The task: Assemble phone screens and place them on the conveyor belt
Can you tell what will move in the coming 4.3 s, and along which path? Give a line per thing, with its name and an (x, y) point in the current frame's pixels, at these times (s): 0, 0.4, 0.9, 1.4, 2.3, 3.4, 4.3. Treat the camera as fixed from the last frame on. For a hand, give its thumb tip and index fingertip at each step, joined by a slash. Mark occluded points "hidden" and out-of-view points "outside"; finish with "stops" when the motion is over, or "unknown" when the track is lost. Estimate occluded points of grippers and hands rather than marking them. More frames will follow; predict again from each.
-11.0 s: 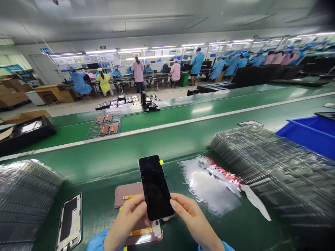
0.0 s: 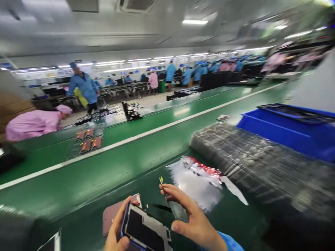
phone display panel with yellow tab: (172, 202) (156, 219) (156, 235) (156, 239) (155, 239) (150, 223) (150, 196)
blue-edged phone midframe: (146, 230) (142, 236) (151, 239) (152, 242) (150, 243) (149, 225) (150, 198)
left hand: (124, 243)/(129, 203) (124, 245)/(132, 203) outside/(140, 206) outside/(140, 207) outside/(141, 208) (131, 216)/(137, 203) (150, 235)/(156, 224)
right hand: (173, 229)/(163, 191) outside/(153, 213) outside/(148, 223) outside/(147, 227) outside/(146, 228) outside/(150, 206) (167, 212)/(158, 208)

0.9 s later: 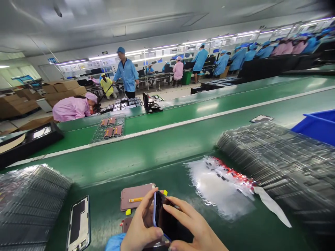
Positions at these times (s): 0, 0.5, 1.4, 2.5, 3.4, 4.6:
phone display panel with yellow tab: (173, 220) (172, 223) (171, 222) (166, 208) (167, 185) (165, 188)
blue-edged phone midframe: (167, 222) (168, 224) (167, 224) (165, 209) (167, 186) (165, 190)
left hand: (160, 236)/(158, 190) (160, 242)/(158, 191) (162, 241)/(159, 192) (149, 197)/(154, 187) (166, 217)/(171, 210) (155, 205)/(168, 226)
right hand: (170, 250)/(165, 207) outside/(164, 210) outside/(163, 211) (166, 236)/(168, 193) (185, 203)/(175, 197) (181, 205)/(173, 200)

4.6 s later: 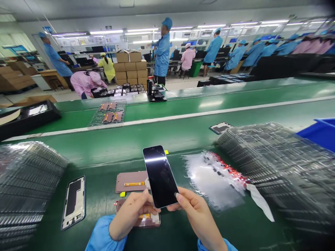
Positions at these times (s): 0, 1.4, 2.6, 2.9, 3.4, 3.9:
phone display panel with yellow tab: (161, 176) (124, 150) hidden hidden hidden hidden
blue-edged phone midframe: (161, 178) (125, 152) hidden hidden hidden hidden
left hand: (150, 191)/(161, 210) (123, 148)/(120, 144) (326, 235)/(289, 201) outside outside/(334, 215) (320, 203)/(299, 197)

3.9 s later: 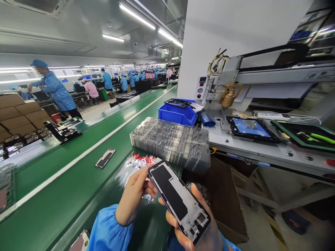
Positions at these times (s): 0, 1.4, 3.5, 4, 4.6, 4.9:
black and silver phone midframe: (178, 201) (174, 195) (174, 197) (167, 209) stops
left hand: (151, 167)/(156, 165) (127, 162)/(125, 156) (155, 175)/(155, 174) (142, 183)/(149, 188) (141, 182)/(148, 189) (140, 181)/(148, 187)
right hand: (192, 184)/(164, 202) (184, 180)/(162, 203) (186, 181)/(156, 206) (176, 191)/(168, 238) (179, 191)/(171, 237) (182, 190)/(167, 238)

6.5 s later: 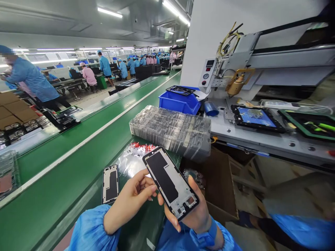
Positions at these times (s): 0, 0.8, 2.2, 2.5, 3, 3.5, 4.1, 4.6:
black and silver phone midframe: (170, 183) (171, 183) (210, 171) (229, 176) hidden hidden hidden hidden
copper-backed display panel with orange flex cable: hidden hidden hidden hidden hidden outside outside (74, 230)
left hand: (158, 185)/(159, 171) (159, 186)/(160, 171) (227, 191)/(210, 162) (255, 203)/(226, 166) (171, 207)/(164, 174) outside outside unknown
right hand: (186, 174)/(161, 196) (186, 174)/(161, 198) (225, 164)/(191, 164) (240, 168)/(213, 174) unknown

